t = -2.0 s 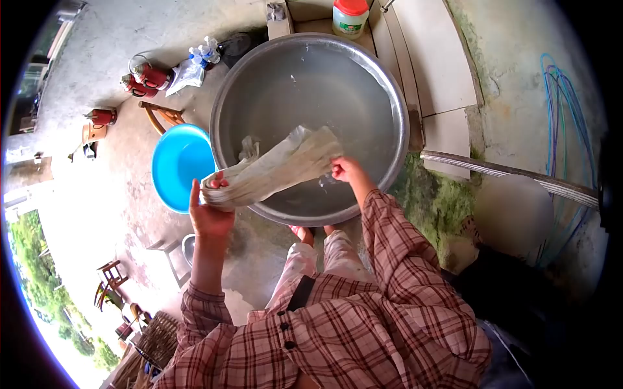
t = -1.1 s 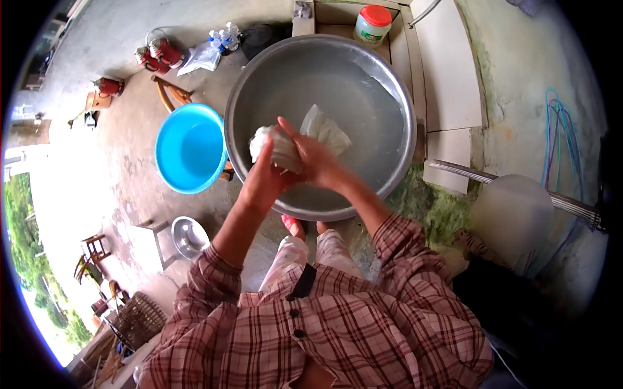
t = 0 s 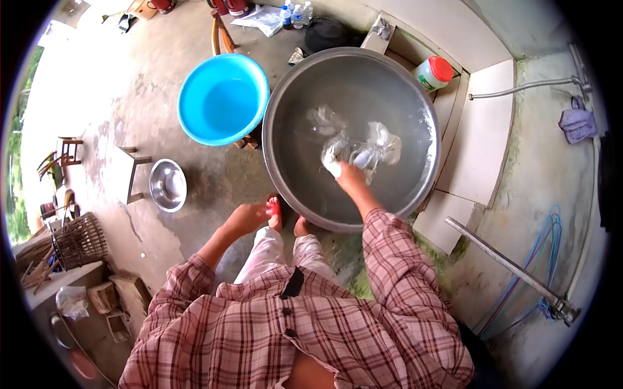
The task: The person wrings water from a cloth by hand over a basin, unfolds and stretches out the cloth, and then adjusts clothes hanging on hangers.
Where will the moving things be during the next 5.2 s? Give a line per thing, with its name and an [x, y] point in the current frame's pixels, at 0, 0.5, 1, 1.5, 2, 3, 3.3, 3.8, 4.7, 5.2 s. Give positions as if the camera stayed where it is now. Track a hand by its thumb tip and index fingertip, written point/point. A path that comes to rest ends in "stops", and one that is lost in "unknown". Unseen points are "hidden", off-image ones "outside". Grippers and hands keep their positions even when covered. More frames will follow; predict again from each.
white cloth: [355, 151] [364, 138] [378, 142] [361, 157] [411, 135] [379, 131] [361, 141] [338, 167] [324, 159] [330, 156]
left hand: [269, 217]/[269, 208] [230, 243]/[229, 241] [225, 239]/[228, 237] [224, 247]/[226, 244] [223, 234]/[226, 233] [245, 210]/[247, 213] [328, 143]/[359, 176] [346, 166]/[353, 173] [343, 194]/[337, 205] [338, 157]/[344, 167]
right hand: [337, 176]/[341, 166] [408, 113]/[410, 104] [423, 122]/[430, 125] [374, 146]/[380, 138] [510, 115]/[509, 100] [406, 107]/[401, 108] [404, 133]/[392, 128] [372, 199]/[360, 196] [324, 177]/[326, 178] [360, 137]/[345, 145]

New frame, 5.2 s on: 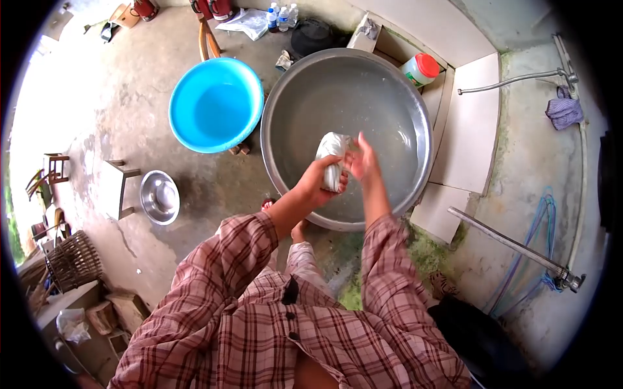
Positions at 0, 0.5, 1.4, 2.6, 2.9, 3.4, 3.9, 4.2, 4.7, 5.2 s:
white cloth: [332, 158] [339, 173] [334, 159] [306, 212] [310, 214] [321, 214] [331, 206] [324, 208] [334, 203] [326, 209]
left hand: [340, 158]/[346, 168] [330, 188]/[347, 196] [342, 194]/[329, 204] [323, 192]/[339, 204] [329, 187]/[346, 194] [337, 183]/[356, 187] [367, 180]/[364, 191] [368, 177]/[365, 181] [348, 161]/[361, 183] [368, 183]/[361, 197]
right hand: [357, 137]/[341, 146] [359, 151]/[345, 143] [333, 177]/[343, 169] [354, 179]/[355, 181] [361, 172]/[358, 179] [365, 172]/[345, 158] [359, 153]/[356, 150] [345, 152]/[345, 150] [395, 162]/[355, 142] [351, 153]/[346, 153]

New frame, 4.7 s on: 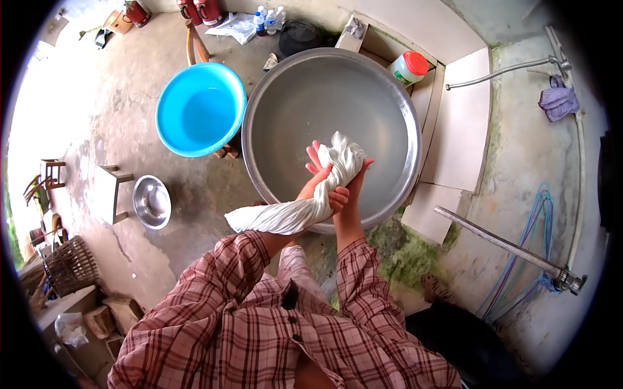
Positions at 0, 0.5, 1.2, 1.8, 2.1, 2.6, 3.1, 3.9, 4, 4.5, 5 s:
white cloth: [313, 204] [306, 210] [285, 211] [314, 218] [294, 225] [284, 222] [303, 222] [271, 220] [273, 221] [280, 239] [277, 252]
left hand: [326, 162]/[340, 183] [346, 183]/[340, 198] [320, 192]/[320, 180] [335, 194]/[352, 189] [337, 198]/[336, 192] [327, 189]/[320, 176] [328, 186]/[348, 190] [323, 190]/[316, 174] [321, 193]/[323, 179] [324, 211]/[334, 212] [340, 219]/[336, 219]
right hand: [376, 161]/[334, 142] [331, 154]/[327, 153] [308, 164]/[307, 173] [374, 155]/[349, 129] [324, 139]/[321, 146] [309, 142]/[322, 137] [371, 156]/[346, 129] [322, 147]/[318, 146] [322, 149]/[314, 147] [358, 170]/[324, 145] [332, 153]/[319, 153]

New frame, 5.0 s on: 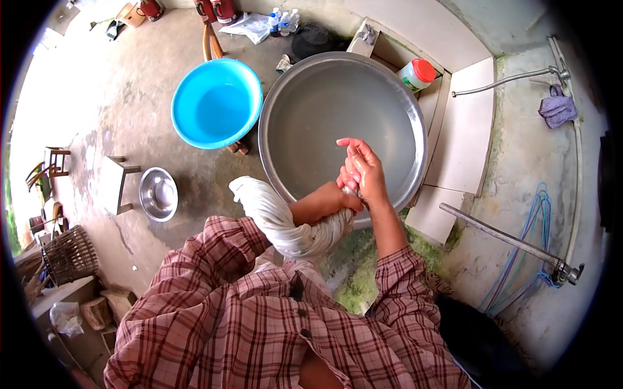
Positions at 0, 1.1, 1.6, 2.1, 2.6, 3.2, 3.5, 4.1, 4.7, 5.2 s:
white cloth: [297, 237] [287, 190] [325, 161] [356, 163] [353, 205] [318, 216] [303, 221] [247, 212] [218, 230] [207, 281]
left hand: [358, 207]/[353, 207] [297, 174]/[311, 176] [261, 123]/[275, 120] [385, 237]/[402, 204] [388, 267]/[400, 270] [362, 265]/[364, 263] [342, 263]/[344, 259] [201, 179]/[211, 177] [180, 212]/[196, 209] [184, 229]/[207, 235]
right hand: [353, 145]/[341, 144] [298, 217]/[309, 182] [377, 132]/[373, 134] [347, 122]/[349, 136] [328, 148]/[327, 150] [292, 181]/[295, 179] [278, 187]/[283, 181] [306, 188]/[279, 173] [217, 210]/[216, 184] [186, 347]/[146, 286]

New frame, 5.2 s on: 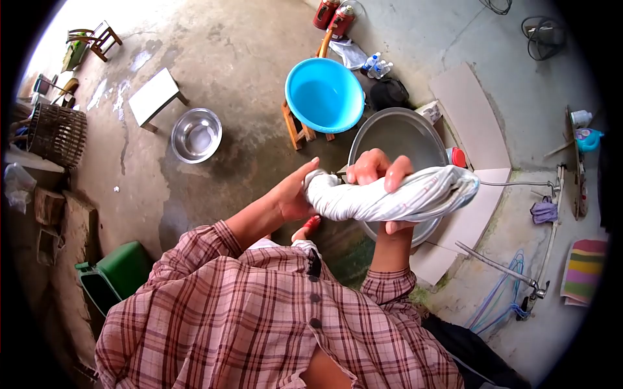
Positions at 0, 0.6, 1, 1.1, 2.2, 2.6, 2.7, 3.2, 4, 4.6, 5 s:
white cloth: [380, 200] [354, 220] [363, 226] [361, 204] [359, 197] [339, 204] [338, 204] [331, 198] [330, 199] [297, 197] [284, 217]
left hand: [320, 162]/[336, 178] [312, 158]/[321, 166] [291, 140]/[324, 156] [287, 129]/[320, 135] [371, 262]/[385, 258] [363, 270]/[372, 262] [362, 268]/[370, 260] [362, 251]/[370, 244] [351, 244]/[359, 238] [306, 148]/[308, 159] [329, 168]/[335, 174]
right hand: [394, 238]/[389, 166] [345, 280]/[331, 203] [404, 258]/[409, 223] [431, 216]/[432, 187] [368, 134]/[365, 140] [327, 153]/[327, 157] [324, 154]/[324, 158] [311, 166]/[315, 171] [316, 174]/[319, 179] [329, 161]/[322, 167] [317, 167]/[320, 165]

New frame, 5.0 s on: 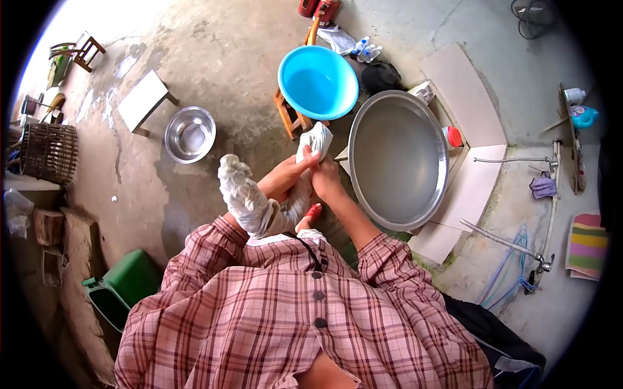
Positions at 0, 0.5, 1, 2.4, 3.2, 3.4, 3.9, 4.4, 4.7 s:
white cloth: [273, 212] [296, 239] [283, 215] [290, 239] [244, 173] [240, 185] [312, 133] [345, 116] [355, 80]
left hand: [317, 152]/[324, 159] [348, 181]/[359, 186] [335, 170]/[324, 168] [330, 191]/[326, 184] [294, 168]/[300, 166] [282, 168]/[293, 165] [252, 132]/[257, 135] [209, 81]/[225, 74] [334, 175]/[346, 151]
right hand: [304, 153]/[308, 151] [399, 134]/[368, 91] [308, 129]/[314, 136] [312, 147]/[311, 145] [260, 214]/[255, 165] [265, 204]/[255, 169] [301, 132]/[304, 109] [380, 75]/[357, 80] [368, 66]/[349, 78]

